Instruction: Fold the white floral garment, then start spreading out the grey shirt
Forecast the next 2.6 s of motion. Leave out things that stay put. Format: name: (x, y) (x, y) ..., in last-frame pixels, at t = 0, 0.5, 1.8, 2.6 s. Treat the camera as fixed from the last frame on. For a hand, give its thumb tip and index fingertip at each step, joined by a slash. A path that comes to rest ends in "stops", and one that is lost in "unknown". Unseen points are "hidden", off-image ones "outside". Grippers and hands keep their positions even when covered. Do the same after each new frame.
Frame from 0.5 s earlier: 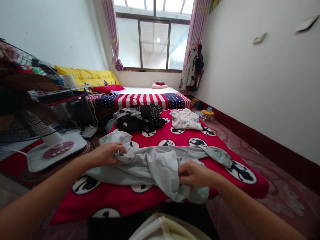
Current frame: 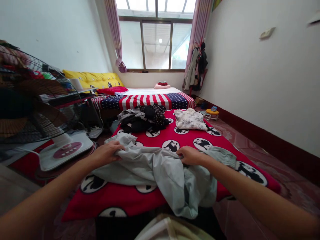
light grey shirt: (158, 170) (163, 149) (162, 151) (163, 136)
left hand: (119, 159)/(126, 152) (134, 113)/(134, 105) (117, 165)/(119, 168) (146, 152)/(152, 142)
right hand: (179, 163)/(177, 161) (194, 97)/(198, 83) (215, 176)/(215, 179) (161, 151)/(155, 136)

